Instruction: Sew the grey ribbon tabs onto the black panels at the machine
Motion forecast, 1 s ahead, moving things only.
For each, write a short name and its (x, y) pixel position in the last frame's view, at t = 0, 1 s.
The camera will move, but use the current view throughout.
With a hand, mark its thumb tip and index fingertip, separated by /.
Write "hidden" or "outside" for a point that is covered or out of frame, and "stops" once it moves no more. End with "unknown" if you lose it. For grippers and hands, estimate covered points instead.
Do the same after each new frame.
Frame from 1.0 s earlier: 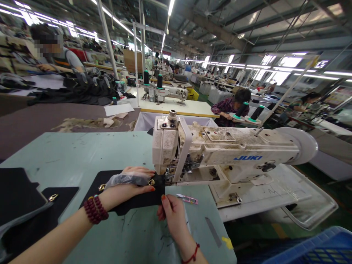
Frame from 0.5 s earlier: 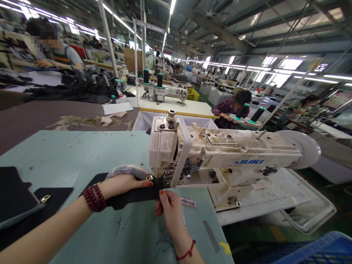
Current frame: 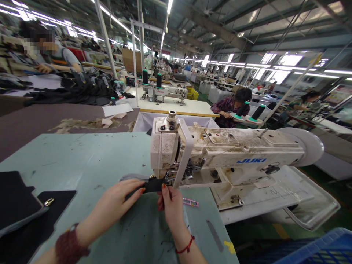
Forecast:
black panel with grey handle and gold rings: (135, 188) (127, 189)
left hand: (145, 192)/(148, 191) (159, 185)/(146, 202)

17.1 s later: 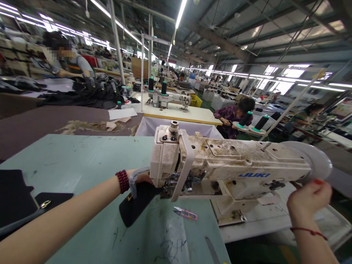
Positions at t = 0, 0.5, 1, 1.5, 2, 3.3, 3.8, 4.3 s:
black panel with grey handle and gold rings: hidden (146, 209) (144, 205) (145, 202) (145, 202) (147, 204) (149, 204) (152, 210)
right hand: (319, 172)/(308, 179) (191, 210)/(186, 212) (157, 205)/(160, 220) (158, 201)/(159, 215) unknown

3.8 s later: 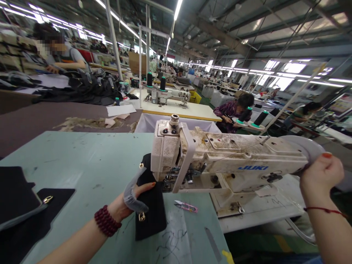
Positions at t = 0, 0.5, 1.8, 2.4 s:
left hand: (154, 184)/(155, 173) (161, 203)/(143, 183) (157, 193)/(154, 185) (159, 184)/(161, 176)
right hand: (322, 159)/(317, 157) (170, 195)/(169, 203) (169, 193)/(172, 205) (166, 193)/(163, 205)

